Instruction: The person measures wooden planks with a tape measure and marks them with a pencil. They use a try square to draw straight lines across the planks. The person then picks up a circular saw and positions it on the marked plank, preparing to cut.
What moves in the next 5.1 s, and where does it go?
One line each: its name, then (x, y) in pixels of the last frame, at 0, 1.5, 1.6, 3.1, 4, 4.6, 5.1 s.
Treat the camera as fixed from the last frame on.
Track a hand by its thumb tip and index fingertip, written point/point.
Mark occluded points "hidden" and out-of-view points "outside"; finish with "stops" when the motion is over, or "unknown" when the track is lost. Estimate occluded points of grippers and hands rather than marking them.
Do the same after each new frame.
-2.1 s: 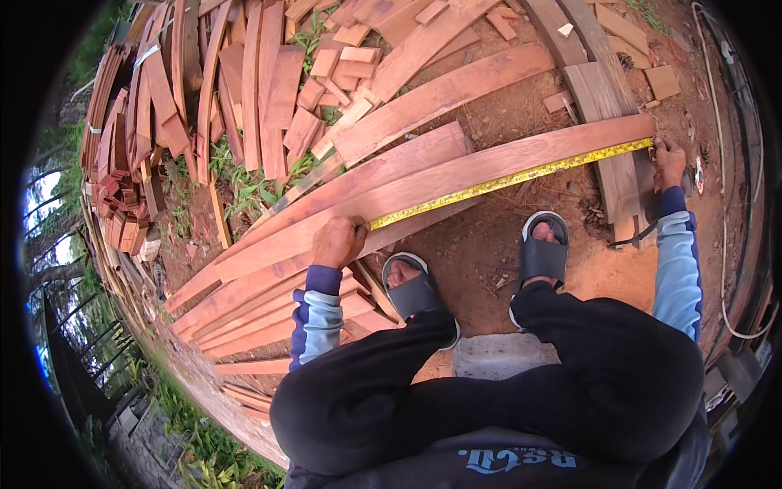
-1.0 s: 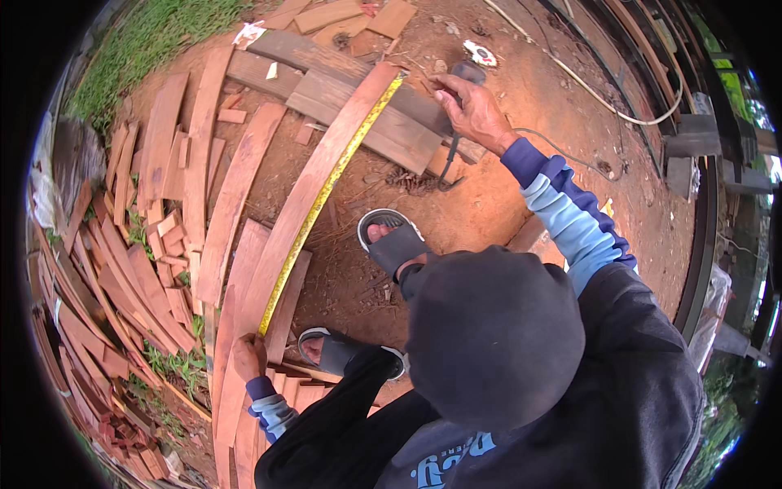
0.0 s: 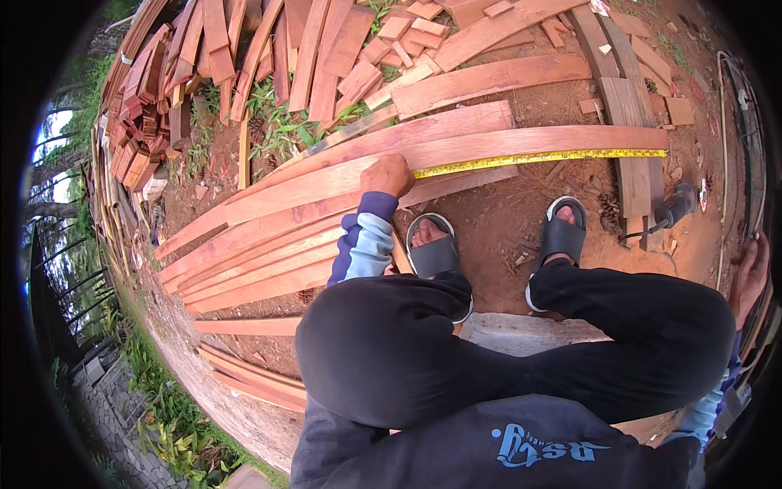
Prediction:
yellow tape measure: (525, 159) (471, 163) (469, 164) (459, 163) stops
red pencil with white end: (755, 237) (486, 149) (487, 148) (458, 138) stops
left hand: (405, 173)/(399, 170) (427, 159)/(424, 158) (427, 159)/(424, 158) (444, 155)/(427, 155) (434, 157)/(426, 156) (444, 155)/(427, 153) (434, 155)/(427, 155)
right hand: (689, 259)/(692, 256) (483, 154)/(489, 149) (482, 153)/(488, 149) (449, 149)/(455, 148) stops

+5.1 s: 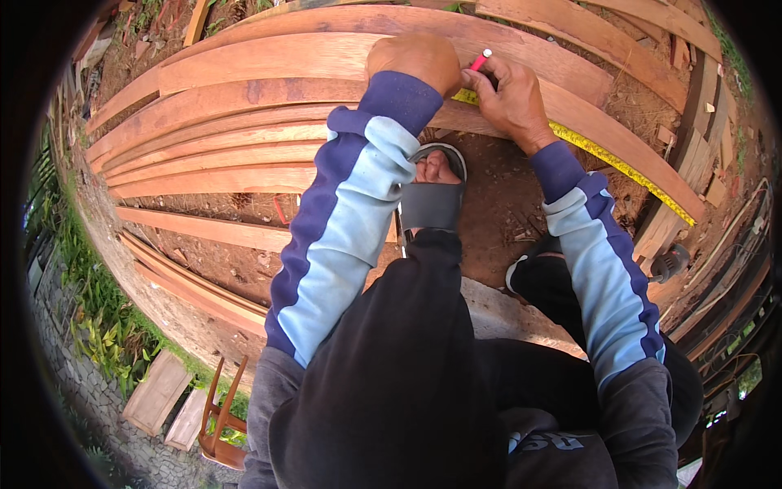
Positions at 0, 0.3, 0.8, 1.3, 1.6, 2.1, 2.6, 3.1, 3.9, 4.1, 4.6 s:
yellow tape measure: (467, 97) (464, 97) (557, 134) (550, 122) (528, 97) (569, 115) (567, 116) (566, 113) (557, 104) (540, 99) (480, 74)
red pencil with white end: (479, 61) (474, 63) (639, 69) (615, 149) (611, 132) hidden hidden hidden (661, 101) (623, 68) (494, 33)
left hand: (441, 76)/(426, 70) (447, 79)/(426, 70) (446, 106)/(424, 103) (418, 86)/(398, 86) (404, 66)/(385, 69) (405, 66)/(387, 68) (404, 66)/(389, 65) (403, 62)/(386, 62) (431, 59)/(412, 54) (433, 64)/(415, 58) (436, 48)/(427, 44)
right hand: (463, 74)/(470, 74) (463, 72)/(469, 73) (651, 90)/(640, 70) (627, 162)/(630, 153) (621, 143)/(627, 140) (626, 146)/(633, 147) (624, 149)/(630, 144) (625, 145)/(631, 142) (653, 107)/(653, 105) (623, 71)/(621, 76) (486, 36)/(487, 39)

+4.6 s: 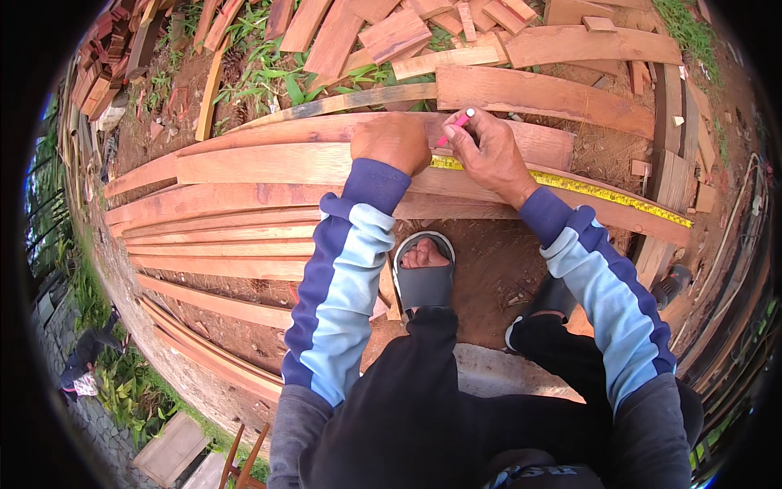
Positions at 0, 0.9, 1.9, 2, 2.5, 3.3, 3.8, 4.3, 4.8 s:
yellow tape measure: (452, 164) (446, 162) (445, 161) (444, 161) (444, 161) (541, 223) (564, 243) (558, 247) (384, 270)
red pencil with white end: (456, 126) (453, 129) (452, 129) (452, 128) (451, 127) (588, 119) (630, 129) (681, 147) (735, 176)
left hand: (410, 147)/(404, 142) (413, 145)/(405, 141) (413, 145)/(404, 142) (413, 146)/(404, 142) (411, 146)/(404, 142) (456, 229)/(443, 223) (468, 267)/(457, 248) (471, 277)/(460, 260) (403, 280)/(392, 266)
right hand: (449, 131)/(451, 132) (443, 137)/(452, 136) (442, 137)/(452, 137) (442, 137)/(452, 137) (440, 137)/(451, 137) (600, 134)/(589, 122) (641, 239)/(644, 229) (612, 259)/(601, 243) (703, 225)/(702, 191)

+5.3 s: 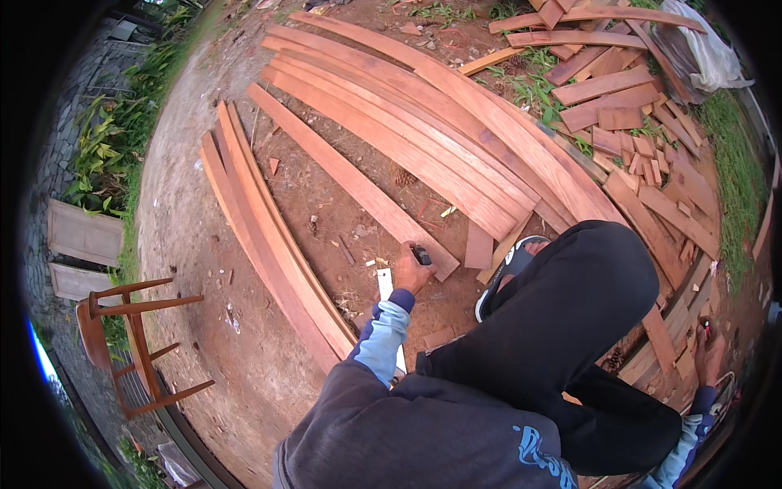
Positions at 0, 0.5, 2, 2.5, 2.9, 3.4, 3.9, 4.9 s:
yellow tape measure: (420, 254) (406, 237) hidden hidden hidden hidden hidden hidden
red pencil with white end: (706, 326) (710, 329) (591, 368) (578, 359) (576, 373) hidden hidden (612, 329)
long reddish wooden plank: (544, 156) (544, 156) (544, 156) (593, 249) (595, 249) (636, 305) (618, 272) (656, 291)
try square with teal handle: hidden hidden hidden (576, 476) (576, 476) (506, 469) (555, 436) (669, 302)
left hand: (432, 268)/(412, 245) (417, 249)/(399, 225) (483, 242)/(486, 215) (520, 192)/(556, 169) (529, 182)/(555, 165) (595, 263)/(619, 245) (579, 247)/(598, 221) (622, 247)/(644, 231)
right hand: (702, 326)/(704, 320) (704, 326)/(705, 322) (588, 360)/(585, 359) (581, 351)/(579, 350) (572, 375)/(572, 372) (469, 462)/(465, 475) (519, 476)/(509, 478) (614, 317)/(610, 333)

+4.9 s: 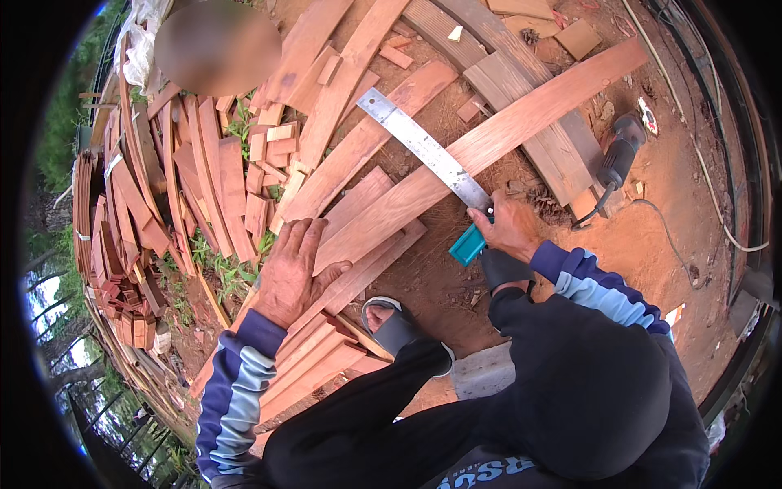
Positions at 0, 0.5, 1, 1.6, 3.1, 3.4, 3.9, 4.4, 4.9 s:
red pencil with white end: (491, 213) (473, 197) (484, 206) (476, 205) stops
try square with teal handle: (442, 165) (429, 146) (426, 152) (424, 155) (427, 150) (427, 151) (427, 152) (421, 151) (419, 152)
left hand: (350, 263)/(328, 215) (434, 186)/(412, 154) (426, 183)/(418, 155) stops
right hand: (473, 213)/(498, 210) (458, 195)/(463, 193) (464, 202)/(457, 210) (456, 200)/(451, 202) stops

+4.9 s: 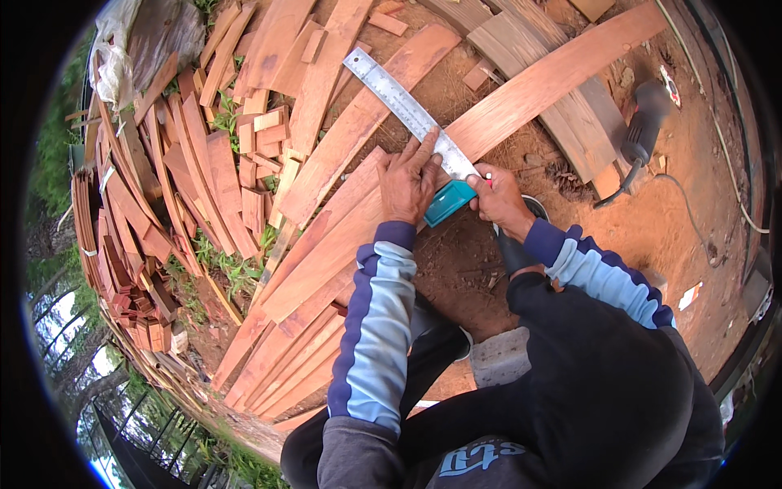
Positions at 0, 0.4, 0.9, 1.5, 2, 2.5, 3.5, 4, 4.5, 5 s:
left hand: (439, 158)/(433, 131) (452, 165)/(433, 131) (442, 155)/(439, 130) (436, 155)/(437, 128) (460, 173)/(435, 130) stops

